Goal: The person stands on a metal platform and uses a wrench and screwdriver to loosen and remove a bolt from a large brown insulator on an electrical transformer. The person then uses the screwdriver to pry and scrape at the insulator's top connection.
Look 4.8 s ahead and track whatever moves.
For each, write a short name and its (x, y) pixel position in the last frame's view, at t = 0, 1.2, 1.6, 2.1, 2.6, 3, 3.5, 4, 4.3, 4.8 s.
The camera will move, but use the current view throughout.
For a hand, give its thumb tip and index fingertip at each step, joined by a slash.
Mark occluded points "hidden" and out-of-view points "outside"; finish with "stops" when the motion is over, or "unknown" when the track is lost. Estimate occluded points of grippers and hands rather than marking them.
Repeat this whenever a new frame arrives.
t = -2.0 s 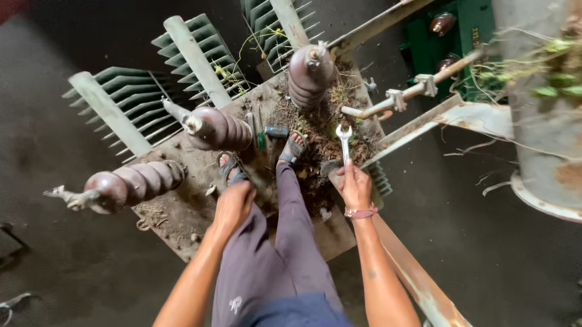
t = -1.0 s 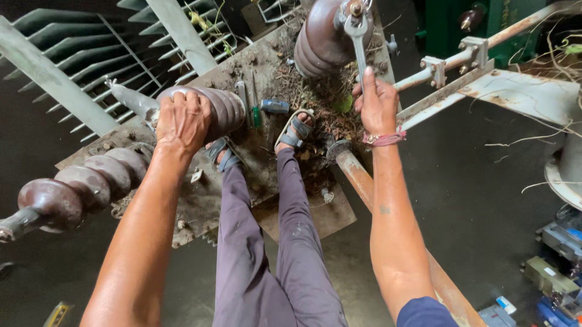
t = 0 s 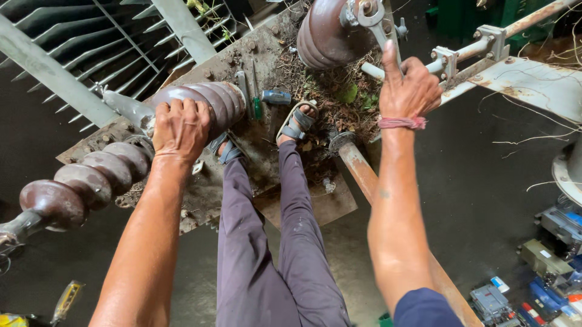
silver open-ended wrench: (387, 49) (388, 58) (389, 56) (392, 62) (389, 56) (390, 58) (395, 59) (390, 51) (393, 51) (396, 61)
rusty nut with washer: (368, 8) (372, 12) (375, 12) (376, 15) (376, 16) hidden hidden hidden hidden (381, 16)
left hand: (197, 112)/(194, 107) (217, 117)/(205, 112) (215, 119)/(206, 113) (215, 118)/(205, 112) (220, 116)/(206, 115) (220, 117)/(205, 115) (219, 117)/(203, 117) (219, 117)/(203, 116) (218, 117)/(202, 118) (246, 96)/(233, 89)
right hand: (389, 48)/(398, 86) (383, 57)/(387, 93) (387, 62)/(390, 93) (393, 64)/(397, 95) (384, 56)/(388, 84) (389, 56)/(392, 82) (388, 60)/(402, 80) (396, 58)/(401, 80) (398, 57)/(405, 77) (386, 67)/(401, 82)

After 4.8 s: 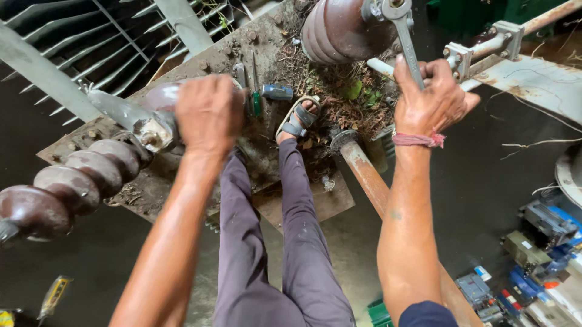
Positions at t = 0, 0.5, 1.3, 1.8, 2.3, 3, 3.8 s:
silver open-ended wrench: (410, 55) (432, 47) (434, 55) (438, 50) (443, 55) (483, 41) hidden
rusty nut with washer: (397, 3) outside outside outside (414, 0) outside outside
left hand: (243, 93)/(228, 85) (416, 10)/outside (411, 10)/outside unknown
right hand: (399, 61)/(415, 78) (429, 64)/(438, 88) (449, 55)/(449, 92) (447, 48)/(442, 85) (423, 67)/(451, 88) (486, 58)/(488, 72) unknown

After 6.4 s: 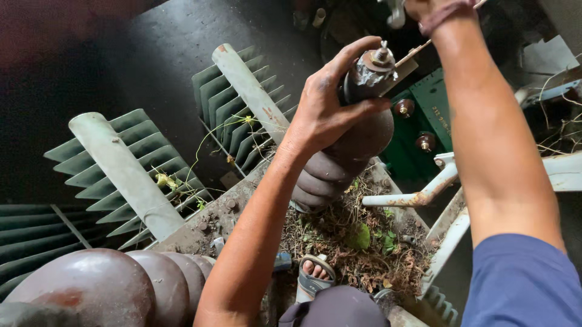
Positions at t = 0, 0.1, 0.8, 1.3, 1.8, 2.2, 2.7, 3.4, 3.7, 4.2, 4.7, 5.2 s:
silver open-ended wrench: (397, 11) (398, 28) (407, 135) (465, 123) (483, 137) (530, 80) (562, 45) outside (549, 30) (483, 92) (484, 98) (468, 67)
left hand: (390, 106)/(376, 40) (379, 99)/(373, 45) (386, 58)/(381, 43) (374, 108)/(368, 48) (377, 102)/(376, 44) (376, 102)/(380, 44) (360, 112)/(360, 50) (358, 112)/(357, 52) (368, 107)/(367, 46) (376, 99)/(374, 46) (385, 99)/(377, 35) (391, 99)/(396, 39)
right hand: outside/(419, 14) outside/(428, 36) (408, 142)/(395, 158) (475, 162)/(473, 129) (559, 192)/(508, 172) outside outside outside outside/(560, 53) (556, 111)/(507, 115) (567, 126)/(502, 121) (527, 60)/(486, 79)

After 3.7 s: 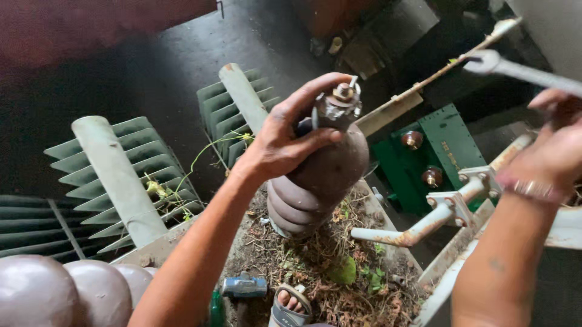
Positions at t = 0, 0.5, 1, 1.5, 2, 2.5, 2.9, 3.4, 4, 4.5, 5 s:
silver open-ended wrench: (541, 78) (468, 134) (461, 141) (453, 108) (449, 17) (502, 200) (440, 191) (463, 198) (436, 180) (432, 173) (428, 175)
rusty nut with washer: (343, 93) (343, 93) (343, 93) (364, 90) (357, 88) (355, 87) (353, 87) (351, 86) (355, 83) (355, 86) hidden
left hand: (343, 138)/(344, 79) (350, 131)/(350, 80) (358, 132)/(352, 69) (367, 133)/(370, 75) (350, 93)/(364, 70) (381, 91)/(359, 77) (378, 82)/(357, 73) (361, 69)/(346, 69) (351, 62)/(354, 50) (357, 87)/(366, 73) (372, 91)/(352, 74)
right hand: outside/(553, 102) (541, 161)/(492, 160) (543, 180)/(480, 167) (511, 107)/(471, 121) outside/(473, 9) outside/(531, 193) (505, 171)/(453, 174) (507, 248)/(472, 220) (415, 204)/(434, 191) (430, 194)/(422, 177) (433, 195)/(426, 181)

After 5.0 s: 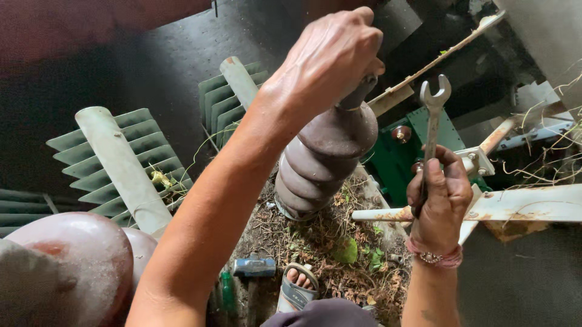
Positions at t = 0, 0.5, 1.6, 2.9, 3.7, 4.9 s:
silver open-ended wrench: (430, 145) (431, 150) (420, 153) (425, 143) (423, 101) (500, 108)
left hand: (381, 69)/(363, 54) (381, 63)/(361, 55) (371, 75)/(372, 67) (396, 40)/(365, 35) (344, 64)/(363, 45) (369, 46)/(373, 45)
right hand: (436, 161)/(428, 152) (434, 164)/(428, 153) (422, 167)/(420, 155) (424, 154)/(415, 159) (425, 115)/(447, 123) (510, 127)/(484, 149)

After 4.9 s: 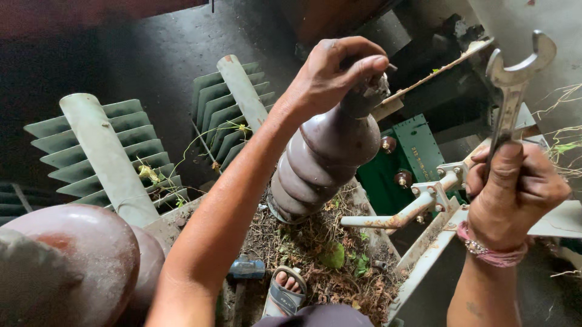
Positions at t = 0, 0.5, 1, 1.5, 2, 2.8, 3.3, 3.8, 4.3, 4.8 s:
silver open-ended wrench: (502, 132) (426, 193) (319, 216) (298, 234) (250, 228) stops
green-handled screwdriver: (217, 280) (217, 280) (217, 280) (217, 280) (217, 280) (217, 280) (255, 279) (293, 278) (482, 223) (506, 125)
rusty nut with washer: (375, 69) hidden hidden hidden hidden (230, 234) stops
left hand: (383, 62)/(385, 62) (264, 76)/(280, 86) (249, 265)/(247, 266) (226, 236)/(223, 233) (226, 234)/(229, 236) (204, 237)/(204, 241) (228, 213)/(224, 215) (301, 177)/(269, 149) (366, 164)/(336, 126) (328, 174)/(330, 124)
right hand: (509, 150)/(481, 168) (431, 208)/(410, 214) (317, 228)/(324, 240) (295, 247)/(301, 251) (250, 230)/(253, 237) (246, 249)/(254, 251) (216, 277)/(225, 257) (295, 299)/(299, 307) (504, 310)/outside (505, 224)/(502, 240)

